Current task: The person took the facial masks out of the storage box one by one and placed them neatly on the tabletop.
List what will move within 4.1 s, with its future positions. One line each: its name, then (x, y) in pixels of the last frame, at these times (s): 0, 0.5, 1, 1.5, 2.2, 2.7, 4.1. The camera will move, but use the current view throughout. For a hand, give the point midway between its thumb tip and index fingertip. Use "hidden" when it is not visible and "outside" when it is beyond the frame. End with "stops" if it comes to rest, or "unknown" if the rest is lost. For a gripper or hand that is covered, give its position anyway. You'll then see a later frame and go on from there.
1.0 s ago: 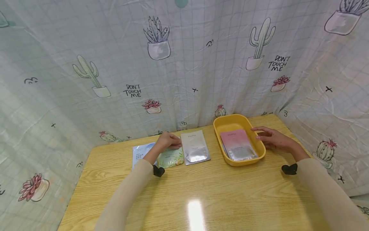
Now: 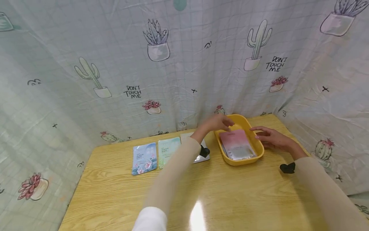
pink and silver mask packet: (238, 144) (238, 144) (240, 145) (240, 146) (241, 143) (243, 141) (231, 128)
left hand: (231, 128) (235, 129) (236, 131) (237, 134) (230, 133) (237, 136) (219, 126)

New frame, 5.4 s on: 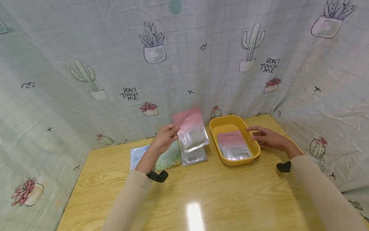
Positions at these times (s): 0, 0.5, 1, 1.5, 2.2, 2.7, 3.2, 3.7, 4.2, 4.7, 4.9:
pink and silver mask packet: (191, 130) (172, 135) (151, 143) (142, 155) (135, 191) (137, 198) (138, 198) stops
left hand: (178, 128) (157, 135) (140, 142) (129, 149) (126, 184) (126, 192) (129, 190) (121, 183) (152, 154) (208, 134) (222, 128)

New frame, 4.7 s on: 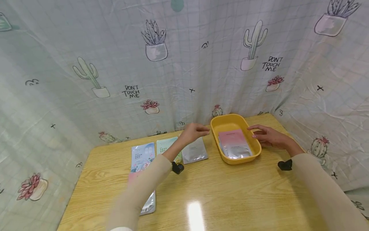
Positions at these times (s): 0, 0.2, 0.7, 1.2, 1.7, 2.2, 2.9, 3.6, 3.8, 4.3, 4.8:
pink and silver mask packet: (235, 144) (235, 144) (235, 144) (237, 143) (237, 144) (237, 140) (240, 138) (241, 138) (240, 136) (226, 130) (198, 129)
left hand: (209, 132) (224, 127) (238, 129) (235, 129) (236, 129) (232, 129) (232, 131) (234, 128) (231, 128) (214, 124) (182, 125)

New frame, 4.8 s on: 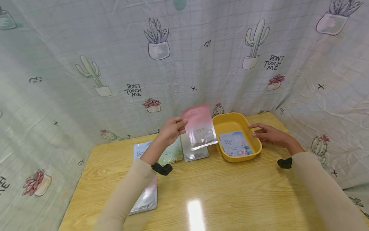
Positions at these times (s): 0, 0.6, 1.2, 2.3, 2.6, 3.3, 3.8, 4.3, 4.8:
pink and silver mask packet: (200, 127) (179, 145) (172, 164) (169, 182) (169, 182) (174, 181) stops
left hand: (184, 123) (164, 137) (158, 154) (161, 175) (161, 174) (170, 149) (226, 129) (236, 134) (239, 131)

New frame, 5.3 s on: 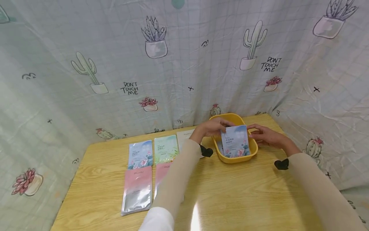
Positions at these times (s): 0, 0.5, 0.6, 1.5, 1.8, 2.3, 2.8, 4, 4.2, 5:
blue floral mask packet: (236, 142) (240, 141) (241, 141) (236, 132) (224, 127) (204, 126) (193, 134) (191, 155) (193, 164) (199, 175)
left hand: (231, 131) (233, 133) (236, 131) (228, 125) (214, 119) (194, 120) (177, 130) (181, 146) (185, 155) (189, 166)

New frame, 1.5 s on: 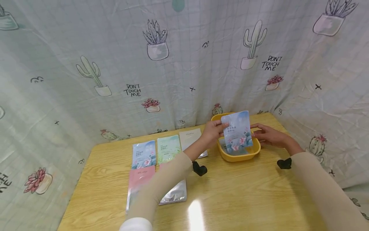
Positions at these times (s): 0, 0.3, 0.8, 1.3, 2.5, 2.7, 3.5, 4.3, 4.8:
blue floral mask packet: (237, 132) (226, 126) (205, 125) (195, 134) (193, 154) (196, 163) (201, 174) stops
left hand: (229, 124) (215, 119) (196, 120) (179, 130) (183, 146) (187, 154) (191, 166) (190, 163) (189, 161)

